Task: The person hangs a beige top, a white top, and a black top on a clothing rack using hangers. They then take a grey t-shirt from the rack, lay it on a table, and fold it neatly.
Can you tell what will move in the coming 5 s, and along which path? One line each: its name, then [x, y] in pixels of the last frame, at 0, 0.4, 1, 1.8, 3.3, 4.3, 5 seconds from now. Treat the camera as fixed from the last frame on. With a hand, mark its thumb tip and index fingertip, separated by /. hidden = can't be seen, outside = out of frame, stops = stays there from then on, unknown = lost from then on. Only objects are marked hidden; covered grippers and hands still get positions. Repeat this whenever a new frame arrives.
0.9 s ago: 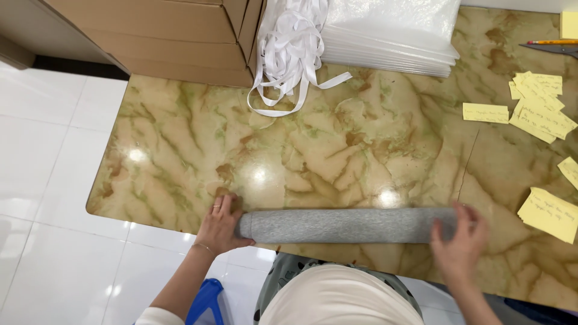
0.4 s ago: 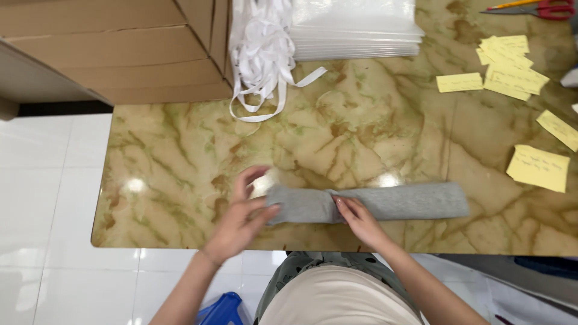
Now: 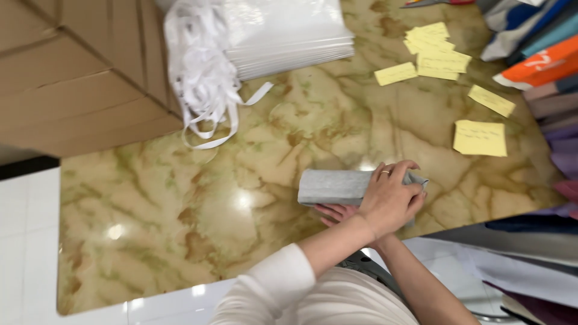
folded grey t-shirt: [359, 188] [368, 201] [370, 200] [363, 204] [155, 192] [315, 159] outside
left hand: [421, 197]/[413, 197] [401, 220]/[409, 199] [360, 219]/[366, 206] [312, 221]/[316, 188] [125, 225]/[119, 192] [281, 173]/[275, 153] [351, 12]/outside
right hand: [372, 195]/[356, 203] [434, 208]/[404, 219] [383, 193]/[387, 176] [396, 201]/[401, 202] [183, 182]/[205, 178] [347, 154]/[359, 153] outside

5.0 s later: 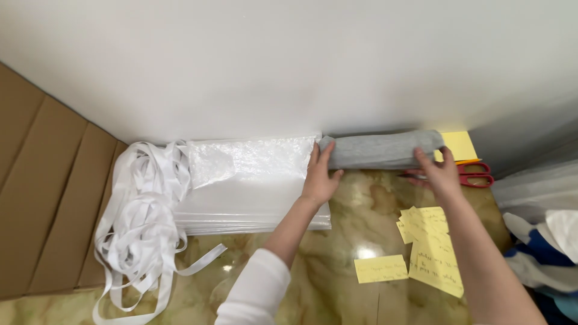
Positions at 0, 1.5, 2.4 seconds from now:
left hand: [340, 171]/[334, 142] outside outside
right hand: [417, 148]/[440, 146] outside unknown

